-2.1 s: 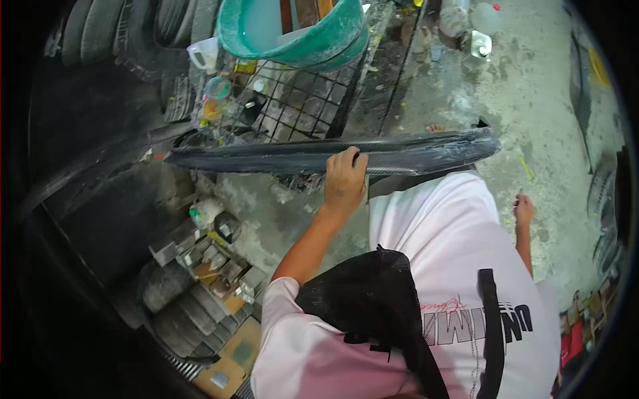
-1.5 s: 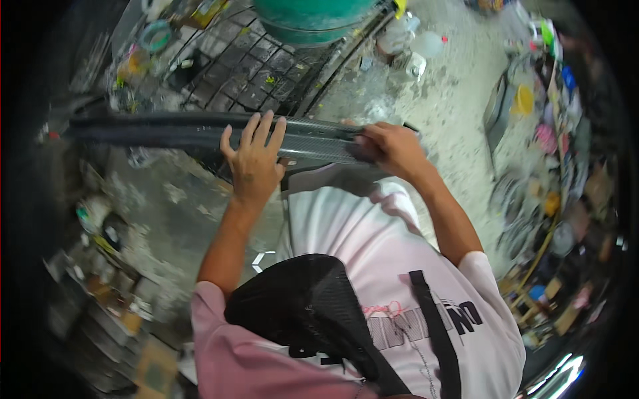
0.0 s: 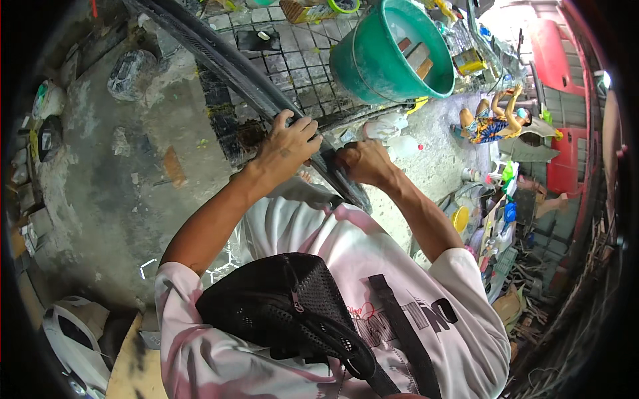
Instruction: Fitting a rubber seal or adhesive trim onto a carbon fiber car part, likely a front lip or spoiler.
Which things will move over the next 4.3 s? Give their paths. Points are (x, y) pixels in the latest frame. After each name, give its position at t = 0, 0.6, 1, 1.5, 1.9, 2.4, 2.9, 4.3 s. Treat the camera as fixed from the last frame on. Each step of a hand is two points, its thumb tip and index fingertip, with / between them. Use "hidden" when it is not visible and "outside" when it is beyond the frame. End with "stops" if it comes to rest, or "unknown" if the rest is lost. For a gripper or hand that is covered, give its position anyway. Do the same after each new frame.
small dark folded sandpaper piece: hidden hidden hidden (385, 241) (391, 217) (360, 181) hidden hidden
left hand: (305, 155)/(320, 136) (317, 179)/(319, 174) (193, 107)/(209, 75) (301, 196)/(322, 176) (244, 145)/(262, 116) (310, 179)/(323, 164) (291, 182)/(311, 158) (293, 153)/(311, 126)
right hand: (345, 162)/(342, 161) (385, 241)/(388, 241) (382, 226)/(375, 231) (385, 238)/(380, 243) (397, 210)/(389, 211) (361, 182)/(357, 190) (332, 167)/(336, 170) (337, 170)/(341, 166)

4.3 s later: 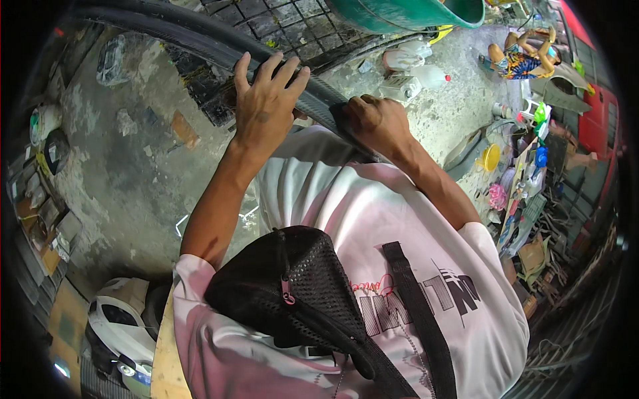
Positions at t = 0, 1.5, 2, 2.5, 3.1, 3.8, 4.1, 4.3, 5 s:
small dark folded sandpaper piece: hidden hidden hidden hidden hidden (267, 254) (266, 251) (264, 253) (281, 239)
left hand: (291, 103)/(307, 69) (171, 59)/(176, 32) (236, 68)/(241, 45) (159, 48)/(161, 24) (140, 64)/(143, 41) (124, 55)/(130, 36) (119, 46)/(134, 23) (115, 43)/(135, 18) (267, 104)/(278, 91)
right hand: (347, 114)/(351, 109) (323, 186)/(320, 191) (342, 262)/(335, 264) (289, 275)/(284, 277) (266, 265)/(261, 272) (267, 252)/(260, 259) (267, 251)/(259, 258) (264, 253)/(257, 259) (282, 239)/(275, 242)

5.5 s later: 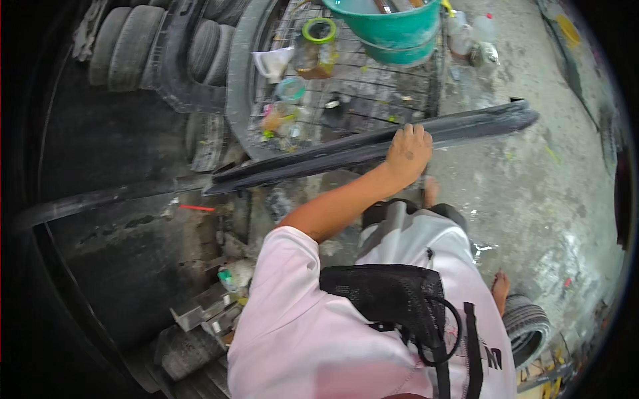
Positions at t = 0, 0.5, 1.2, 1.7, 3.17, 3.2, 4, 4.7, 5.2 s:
small dark folded sandpaper piece: hidden hidden (455, 290) hidden (453, 182) (446, 180) (490, 180) (511, 167) (530, 165)
left hand: (421, 150)/(417, 142) (288, 181)/(280, 168) (297, 169)/(287, 157) (463, 132)/(464, 123) (366, 181)/(369, 160) (364, 182)/(367, 161) (365, 180)/(362, 170) (362, 184)/(366, 164) (317, 174)/(297, 161)
right hand: (499, 270)/(494, 274) (460, 274)/(455, 277) (455, 288)/(450, 292) (486, 309)/(480, 311) (455, 192)/(457, 147) (450, 191)/(450, 148) (491, 188)/(490, 144) (510, 169)/(513, 136) (518, 157)/(528, 140)

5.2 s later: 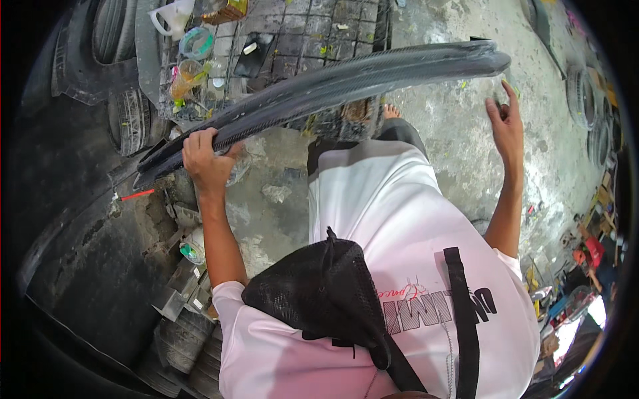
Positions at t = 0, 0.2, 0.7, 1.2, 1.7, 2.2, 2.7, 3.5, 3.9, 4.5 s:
small dark folded sandpaper piece: (502, 110) (496, 125) hidden hidden hidden hidden hidden (423, 34) (415, 31) (386, 67)
left hand: (243, 139)/(216, 130) (238, 134)/(208, 132) (241, 135)/(208, 106) (231, 142)/(210, 108) (232, 138)/(210, 109) (229, 140)/(209, 107) (231, 138)/(210, 104) (287, 133)/(287, 97) (293, 124)/(296, 93) (294, 123)/(287, 80)
right hand: (489, 100)/(500, 82) (495, 112)/(492, 103) (310, 76)/(317, 66) (300, 77)/(312, 69) (303, 71)/(314, 64) (305, 77)/(321, 67) (310, 78)/(326, 68) (423, 45)/(425, 42) (417, 43)/(421, 39) (360, 70)/(369, 67)

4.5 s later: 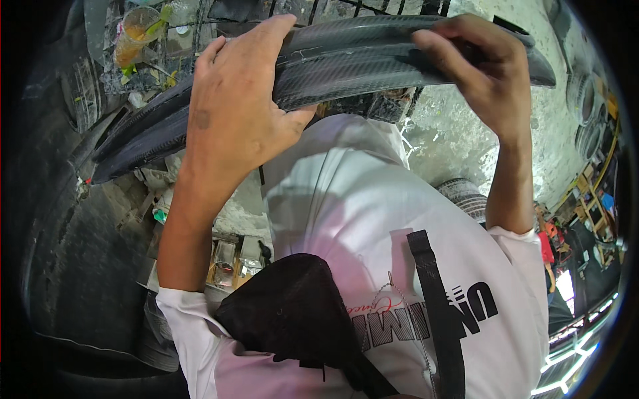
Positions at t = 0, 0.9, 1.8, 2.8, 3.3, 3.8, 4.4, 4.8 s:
small dark folded sandpaper piece: (461, 48) hidden hidden (347, 45) (342, 38) (475, 57) (554, 97) (501, 179)
left hand: (305, 95)/(302, 30) (308, 89)/(300, 25) (315, 91)/(305, 25) (311, 89)/(298, 21) (312, 89)/(301, 22) (312, 86)/(304, 24) (302, 100)/(319, 52) (177, 151)/(165, 122)
right hand: (425, 39)/(432, 36) (348, 46)/(353, 37) (361, 46)/(372, 36) (357, 47)/(377, 35) (360, 49)/(381, 36) (358, 46)/(361, 34) (554, 93)/(541, 91) (502, 178)/(493, 184)

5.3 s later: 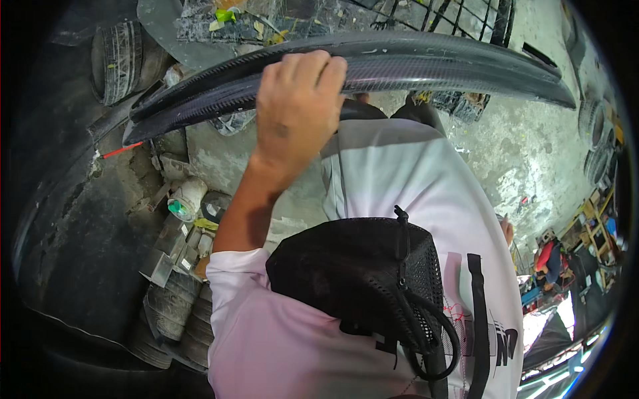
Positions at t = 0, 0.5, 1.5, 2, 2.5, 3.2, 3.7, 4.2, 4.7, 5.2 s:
small dark folded sandpaper piece: hidden hidden (346, 63) (340, 62) (342, 64) (346, 60) (556, 138) (508, 171) (483, 186) hidden
left hand: (329, 98)/(334, 64) (269, 112)/(265, 79) (319, 85)/(270, 36) (309, 84)/(276, 38) (304, 84)/(283, 53) (318, 85)/(283, 46) (312, 93)/(302, 54) (270, 96)/(252, 74) (180, 158)/(177, 160) (283, 114)/(282, 77)
right hand: (503, 216)/(501, 220) (490, 218)/(493, 225) (365, 63)/(396, 58) (354, 58)/(372, 50) (352, 66)/(378, 56) (364, 58)/(382, 51) (552, 136)/(547, 142) (475, 218)/(471, 226) (484, 186)/(480, 191) (457, 209)/(455, 211)

